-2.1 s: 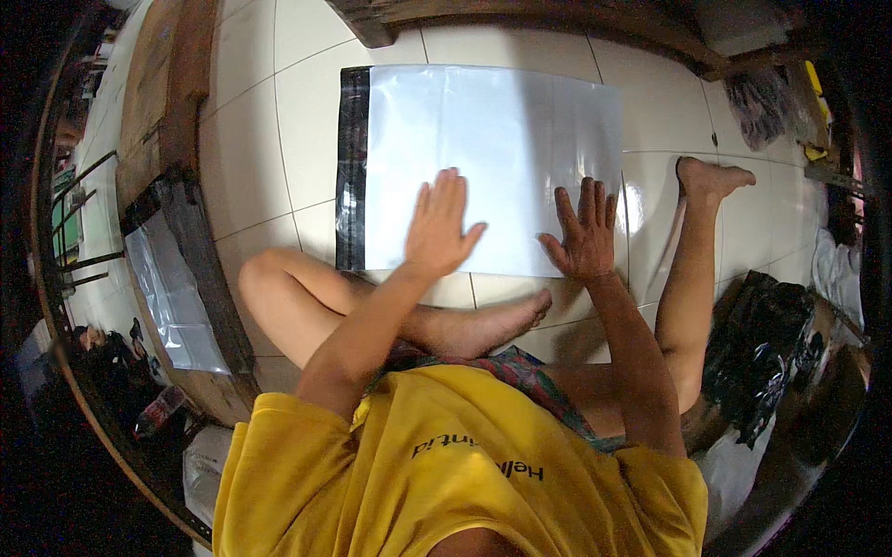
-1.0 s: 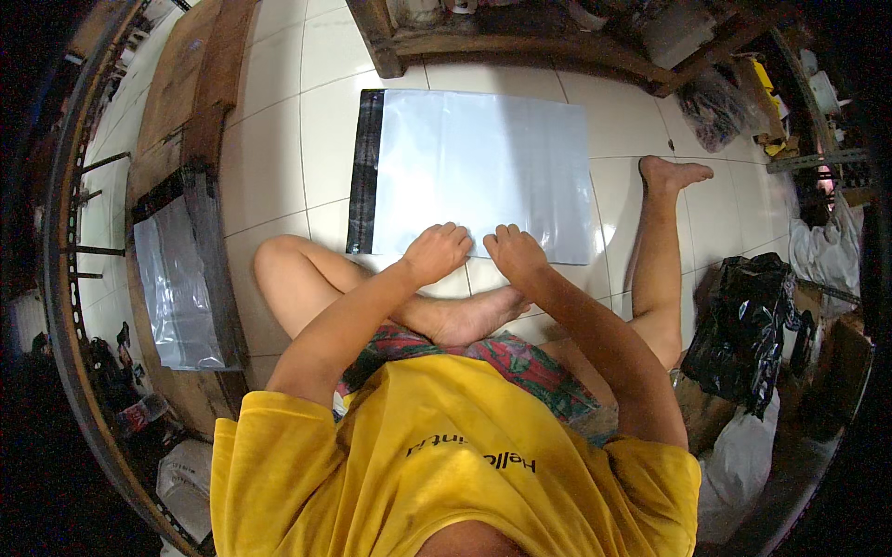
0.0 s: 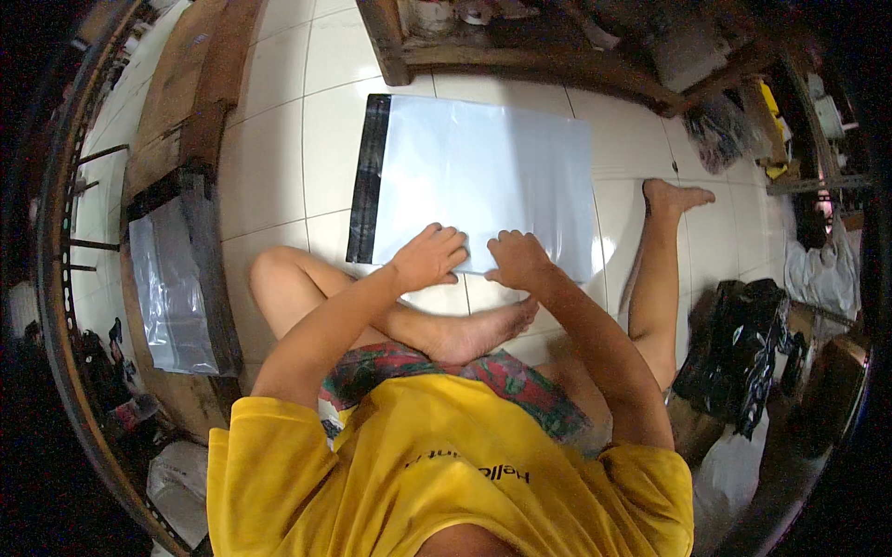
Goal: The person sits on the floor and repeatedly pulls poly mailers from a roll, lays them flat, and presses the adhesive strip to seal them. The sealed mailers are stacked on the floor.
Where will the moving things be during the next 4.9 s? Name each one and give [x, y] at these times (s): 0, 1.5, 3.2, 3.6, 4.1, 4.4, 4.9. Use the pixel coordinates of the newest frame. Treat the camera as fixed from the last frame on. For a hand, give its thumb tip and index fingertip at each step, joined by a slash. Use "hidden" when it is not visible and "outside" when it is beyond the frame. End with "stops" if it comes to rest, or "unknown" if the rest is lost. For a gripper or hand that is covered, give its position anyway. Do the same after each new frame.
stack of white poly mailers with black flaps: [475, 187] [475, 187] [482, 182] [483, 202] stops
left hand: [452, 281]/[461, 253] [441, 273]/[445, 258] [373, 241]/[377, 229] [371, 225]/[364, 199] [382, 233]/[380, 204] [375, 256]/[382, 228] [380, 198]/[361, 189]
right hand: [489, 261]/[496, 247] [469, 190]/[471, 173] [572, 254]/[570, 247] [582, 247]/[584, 241] [557, 275]/[553, 243] [556, 270]/[555, 239] [575, 242]/[599, 225]

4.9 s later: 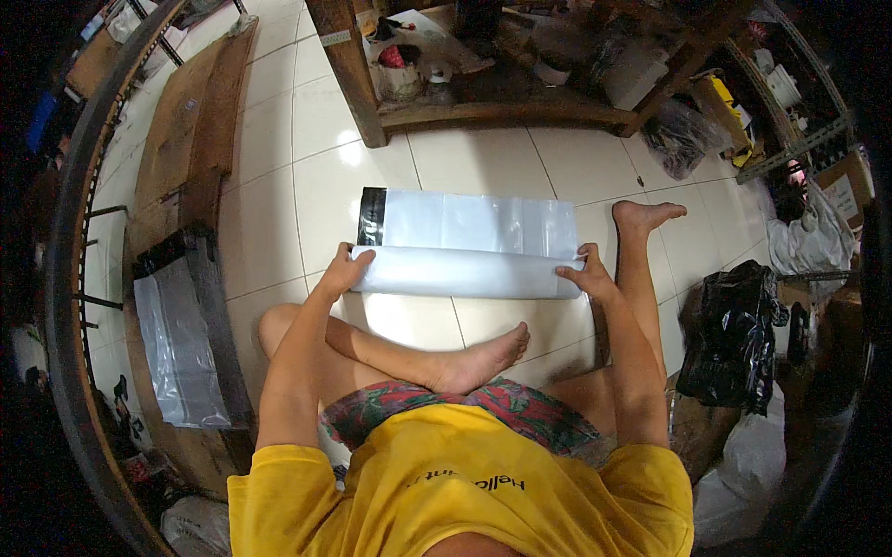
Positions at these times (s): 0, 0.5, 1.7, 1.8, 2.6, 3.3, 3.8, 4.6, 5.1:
stack of white poly mailers with black flaps: [468, 246] [464, 244] [455, 241] [455, 240] [442, 223] [519, 203] [557, 195] [546, 204] [536, 225]
left hand: [372, 253]/[354, 247] [400, 293]/[403, 254] [444, 262]/[436, 271] [454, 261]/[453, 274] [461, 236]/[427, 225] [480, 287]/[440, 207] [487, 276]/[470, 232] [496, 281]/[453, 223] [496, 283]/[452, 222]
right hand: [556, 270]/[576, 250] [543, 285]/[546, 254] [488, 261]/[469, 216] [487, 258]/[469, 216] [466, 290]/[471, 220] [483, 292]/[482, 245] [487, 261]/[489, 236] [611, 56]/outside [449, 82]/[453, 5]

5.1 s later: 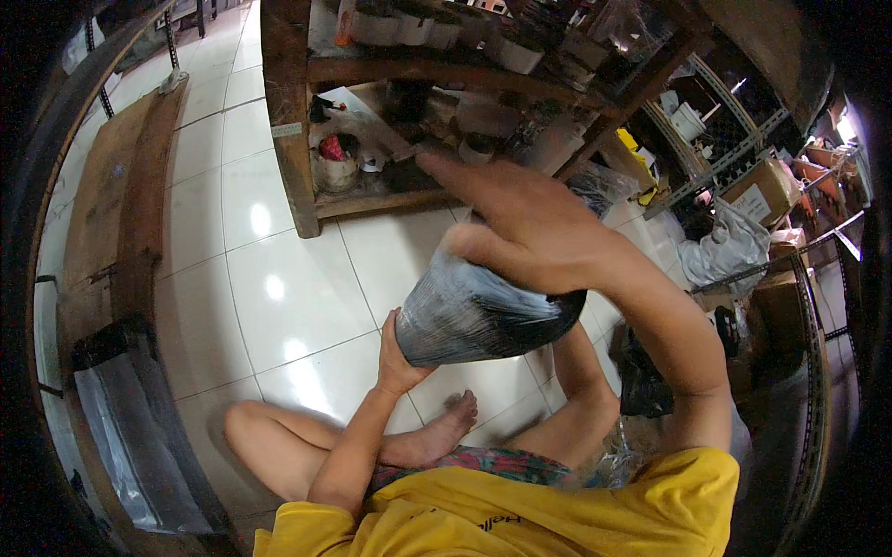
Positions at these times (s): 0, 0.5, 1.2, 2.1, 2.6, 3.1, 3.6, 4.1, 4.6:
stack of white poly mailers with black flaps: [474, 304] [480, 284] [472, 279] [488, 281] [479, 288] [480, 282] [463, 233] [436, 308] [454, 317]
left hand: [444, 361]/[395, 310] [441, 358]/[405, 304] [440, 359]/[398, 302] [447, 357]/[406, 304] [446, 355]/[403, 303] [445, 349]/[411, 305] [432, 332]/[406, 301] [432, 342]/[413, 312] [471, 353]/[447, 326]
right hand: [451, 228]/[439, 130] [436, 178]/[438, 116] [492, 219]/[480, 101] [415, 192]/[418, 109] [490, 187]/[471, 87] [470, 194]/[452, 98] [535, 243]/[528, 218] [440, 312]/[437, 312] [472, 320]/[461, 324]

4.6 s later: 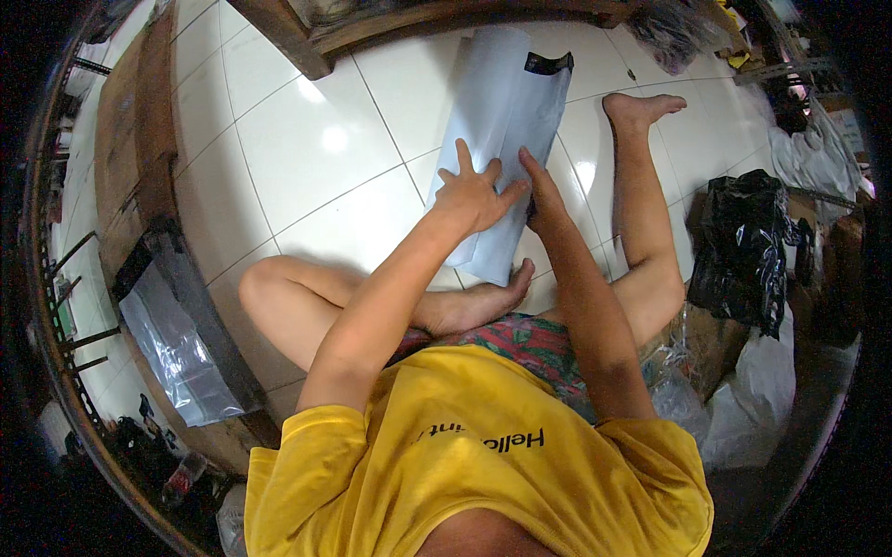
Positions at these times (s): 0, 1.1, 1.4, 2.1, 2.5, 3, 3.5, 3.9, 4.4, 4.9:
stack of white poly mailers with black flaps: [499, 146] [466, 157] [464, 156] [493, 148] [494, 147] [500, 151] [499, 153] [497, 150] [504, 152] [505, 153]
left hand: [517, 192]/[490, 158] [406, 135]/[361, 100] [380, 133]/[370, 124] [410, 155]/[387, 142] [407, 155]/[389, 141] [422, 168]/[403, 161] [428, 188]/[416, 185] [423, 154]/[407, 158] [425, 111]/[414, 112] [426, 88]/[413, 99]
right hand: [521, 152]/[511, 157] [517, 187]/[523, 187] [518, 187]/[526, 187] [572, 172]/[572, 172] [571, 175]/[567, 170] [584, 170]/[587, 171] [590, 177]/[594, 174] [601, 139]/[607, 142] [621, 98]/[626, 102] [596, 100]/[605, 103]

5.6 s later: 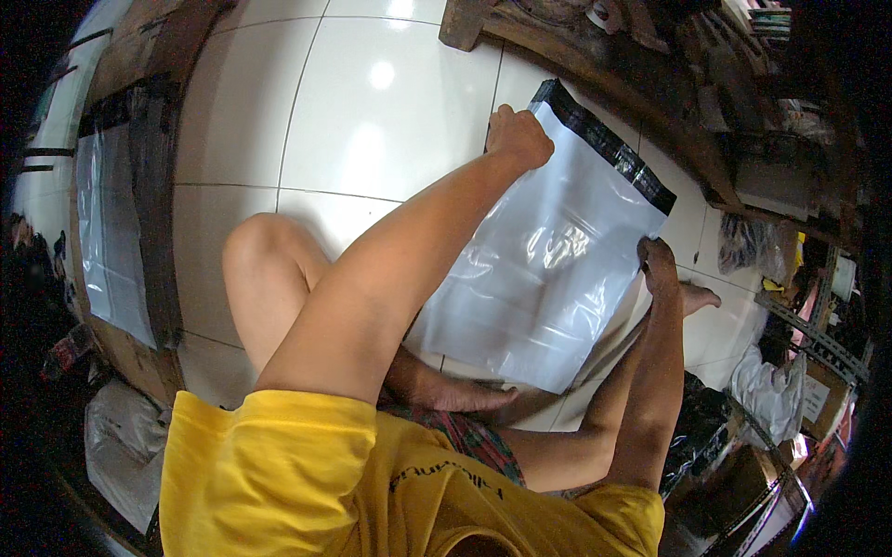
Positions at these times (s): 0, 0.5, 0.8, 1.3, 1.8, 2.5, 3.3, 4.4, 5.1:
stack of white poly mailers with black flaps: [551, 244] [541, 247] [542, 239] [537, 243] [542, 251] [546, 249] [538, 247] [545, 254] [556, 265]
left hand: [540, 139]/[518, 131] [457, 253]/[436, 245] [451, 266]/[431, 251] [435, 281]/[418, 265] [416, 325]/[433, 276] [434, 363]/[415, 348] [450, 349]/[455, 355] [447, 362]/[453, 366] [458, 356]/[495, 315]
right hand: [638, 249]/[649, 246] [612, 306]/[615, 304] [585, 311]/[585, 319] [568, 338]/[589, 326] [539, 370]/[567, 345] [604, 272]/[630, 251] [604, 125]/[595, 110] [600, 135]/[602, 117] [507, 315]/[513, 267]

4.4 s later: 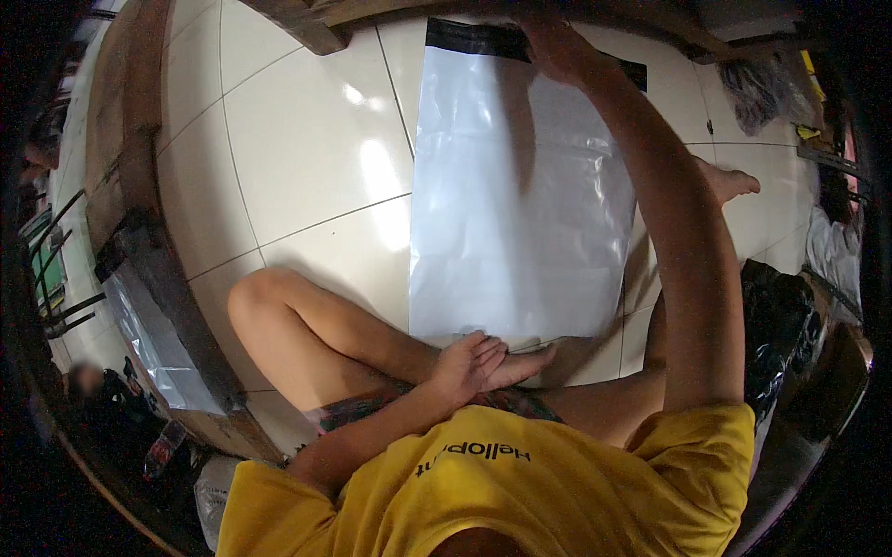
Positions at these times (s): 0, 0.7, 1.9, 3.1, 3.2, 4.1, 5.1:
left hand: [478, 334]/[488, 336] [483, 325]/[502, 271] [473, 324]/[486, 265] [464, 319]/[477, 264] [465, 320]/[479, 263] [505, 331]/[533, 283] [512, 337]/[538, 294]
right hand: [526, 39]/[518, 21] [521, 265]/[499, 215] [547, 290]/[568, 248] [479, 300]/[490, 250] [516, 301]/[529, 255] [560, 300]/[573, 260] unknown

